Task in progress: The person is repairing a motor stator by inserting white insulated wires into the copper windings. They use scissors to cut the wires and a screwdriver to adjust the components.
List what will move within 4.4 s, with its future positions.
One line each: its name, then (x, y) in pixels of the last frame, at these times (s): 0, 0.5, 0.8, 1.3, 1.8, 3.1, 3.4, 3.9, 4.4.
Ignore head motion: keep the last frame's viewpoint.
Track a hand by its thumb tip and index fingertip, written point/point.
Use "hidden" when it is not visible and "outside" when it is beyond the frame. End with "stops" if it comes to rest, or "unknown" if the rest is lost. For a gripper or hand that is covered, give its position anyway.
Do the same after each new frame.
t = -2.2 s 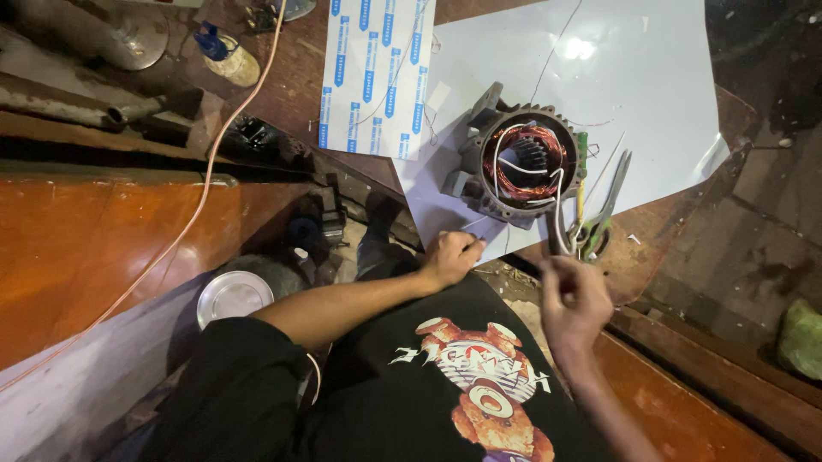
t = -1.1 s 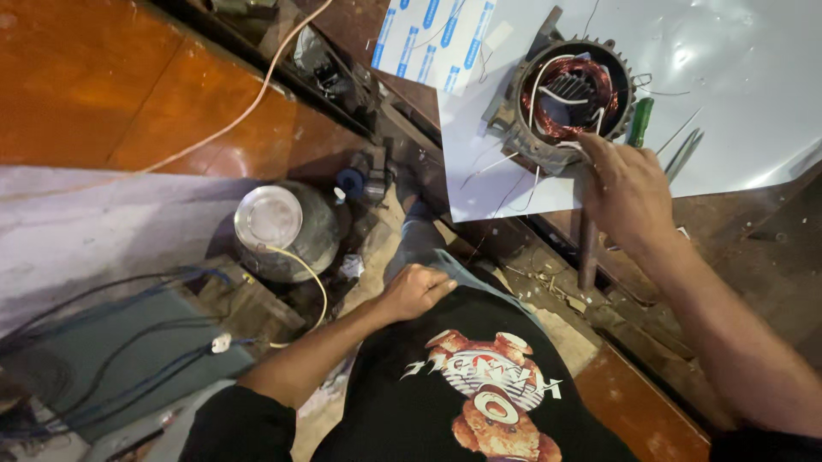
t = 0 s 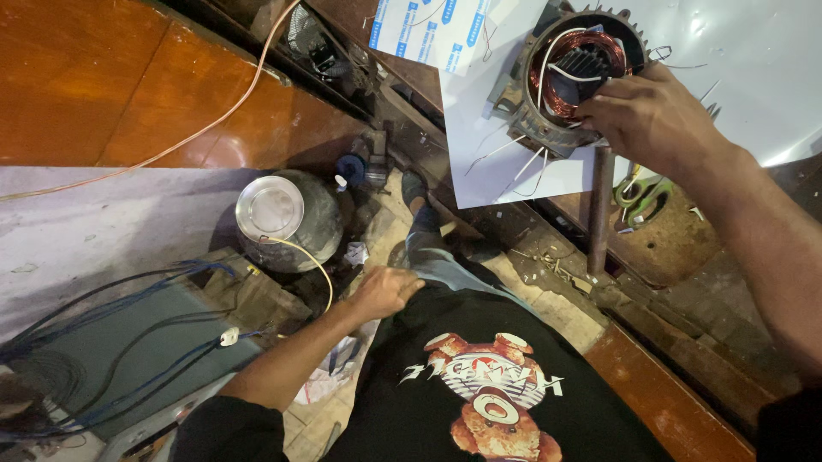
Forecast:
long white insulation sleeve: (708, 92) (708, 92) (708, 92) (629, 133) outside hidden hidden hidden hidden
white sleeved lead wire: (578, 119) (572, 101) (554, 150) stops
left hand: (423, 284)/(414, 286) (444, 278)/(442, 274) (450, 232)/(433, 209) outside outside unknown
right hand: (589, 126)/(578, 114) (576, 106)/(567, 85) (689, 72)/(699, 65) (622, 125)/(623, 132) outside unknown

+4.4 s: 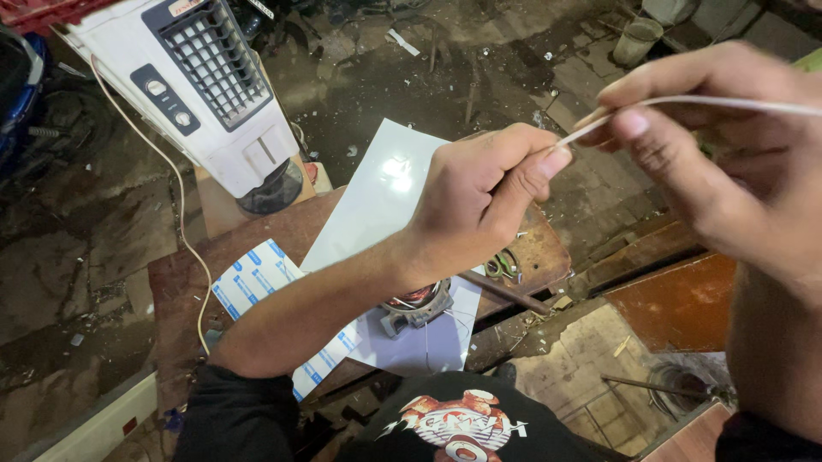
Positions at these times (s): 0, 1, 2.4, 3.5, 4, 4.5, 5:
long white insulation sleeve: (706, 100) (515, 107) hidden (447, 305) (432, 302) (456, 319) hidden
left hand: (556, 164)/(554, 157) (416, 234)/(419, 230) (468, 92)/(480, 98) (410, 291)/(414, 273) (410, 300)/(412, 284) (438, 307)/(430, 309) (459, 300)/(460, 283)
right hand: (644, 127)/(641, 101) (463, 183)/(464, 184) (415, 241)/(410, 232) (544, 328)/(536, 323) (623, 367)/(623, 368) (477, 260)/(484, 256) (450, 255)/(462, 257)

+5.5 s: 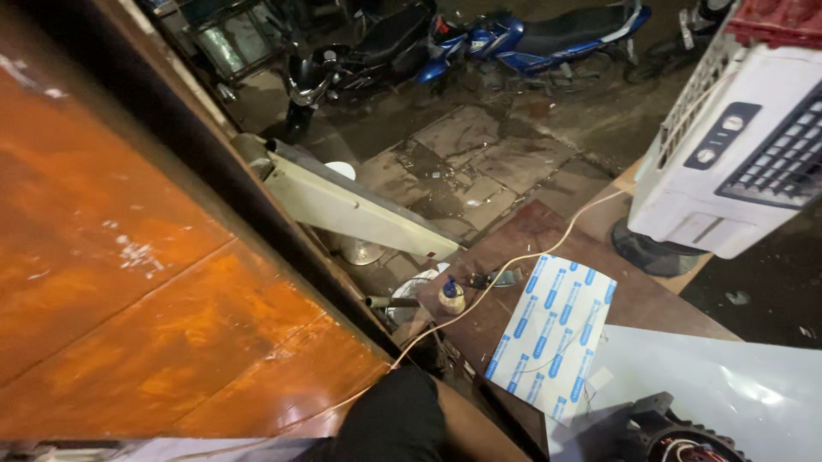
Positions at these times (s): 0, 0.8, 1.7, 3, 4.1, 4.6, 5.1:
long white insulation sleeve: hidden (634, 385) (634, 385) (656, 404) (686, 425) (683, 456) (652, 448)
left hand: (641, 446)/(653, 441) outside outside outside outside outside outside/(661, 461)
right hand: (668, 404)/(672, 407) outside outside outside outside outside outside

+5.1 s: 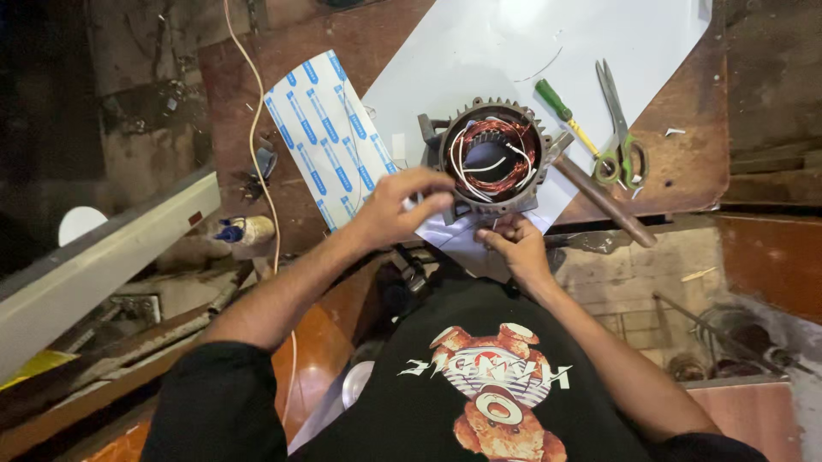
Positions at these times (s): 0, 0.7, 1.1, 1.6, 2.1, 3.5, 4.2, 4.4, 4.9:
long white insulation sleeve: (460, 167) (470, 193) (478, 195) (481, 196) (481, 198) (467, 190) stops
white sleeved lead wire: (528, 168) (528, 168) (528, 168) (528, 168) (528, 168) (509, 216) stops
left hand: (443, 203)/(447, 187) (460, 187)/(466, 179) (469, 189)/(470, 182) (475, 191)/(468, 181) (465, 188)/(458, 188) (497, 149)/(506, 147) (490, 141)/(497, 134) (499, 143)/(499, 140) (504, 133)/(504, 138)
right hand: (485, 232)/(492, 224) (475, 231)/(488, 222) (483, 231)/(495, 225) (497, 243)/(494, 237) (467, 274)/(463, 269) (512, 231)/(514, 217) (509, 237)/(507, 224) stops

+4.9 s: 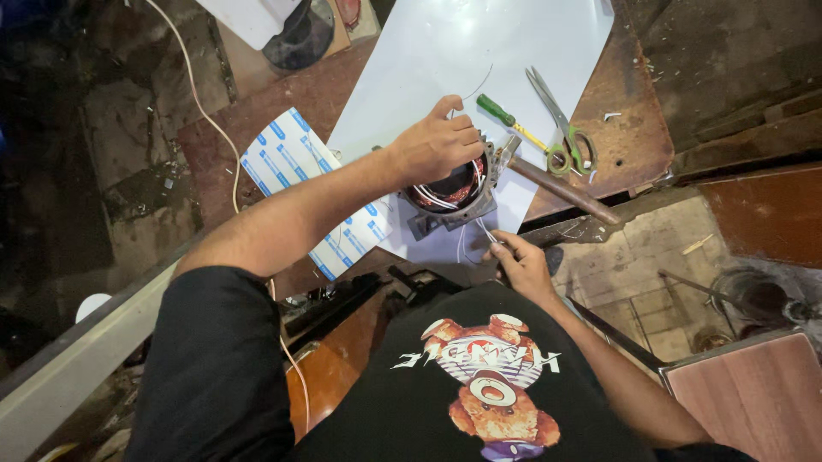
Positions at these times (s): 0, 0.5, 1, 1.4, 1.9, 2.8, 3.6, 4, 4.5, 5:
white sleeved lead wire: (485, 230) (476, 231) (492, 230) (491, 236) (496, 240) (481, 236) (478, 237) (490, 231) (486, 220) (488, 211)
left hand: (464, 150)/(465, 154) (460, 180)/(480, 175) (467, 175)/(475, 182) (460, 179)/(466, 182) (457, 178)/(468, 182) (469, 180)/(479, 180) (467, 173)/(479, 169) (467, 173)/(484, 170) (466, 166)/(482, 164) (465, 165)/(494, 163)
right hand: (494, 246)/(489, 234) (482, 234)/(476, 230) (488, 238)/(486, 229) (503, 254)/(504, 233) (520, 257)/(509, 258) (491, 238)/(482, 233) (500, 262)/(498, 255) (513, 252)/(514, 234) (495, 239)/(506, 219) (492, 216)/(500, 219)

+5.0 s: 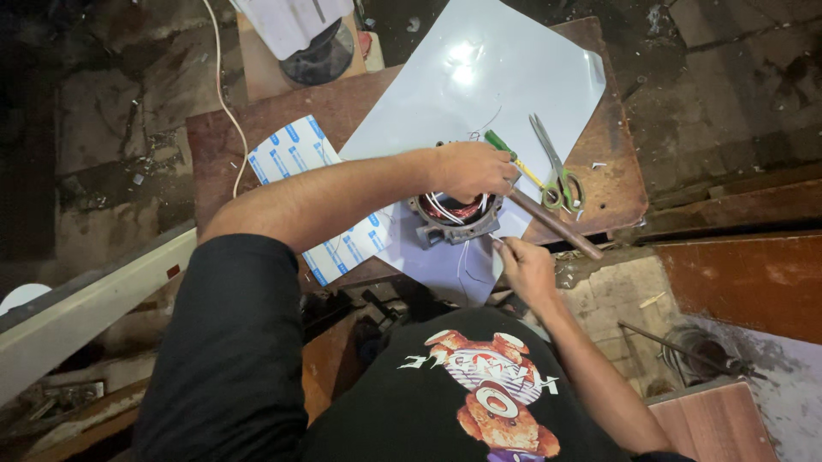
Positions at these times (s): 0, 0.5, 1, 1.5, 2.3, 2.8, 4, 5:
long white insulation sleeve: (441, 210) (441, 210) (441, 210) (441, 210) (441, 210) (441, 210) (441, 210) (469, 182)
white sleeved lead wire: (493, 237) (501, 242) (482, 183) (482, 183) (482, 183) (482, 183) (482, 183) (536, 163)
short white sleeved lead wire: hidden hidden (448, 189) (448, 189) (466, 159) (464, 149) (461, 161) (461, 161)
left hand: (476, 192)/(503, 194) (476, 191)/(500, 192) (422, 165)/(415, 147) (447, 205)/(420, 171) (459, 170)/(457, 165) (462, 158)/(446, 137) (439, 161)/(435, 125) (513, 260)/(503, 250)
right hand: (494, 243)/(500, 247) (521, 254)/(520, 251) (480, 259)/(483, 253) (473, 172)/(483, 147) (483, 123)/(477, 119) (471, 105)/(467, 99) (537, 220)/(539, 212) (568, 239)/(563, 227)

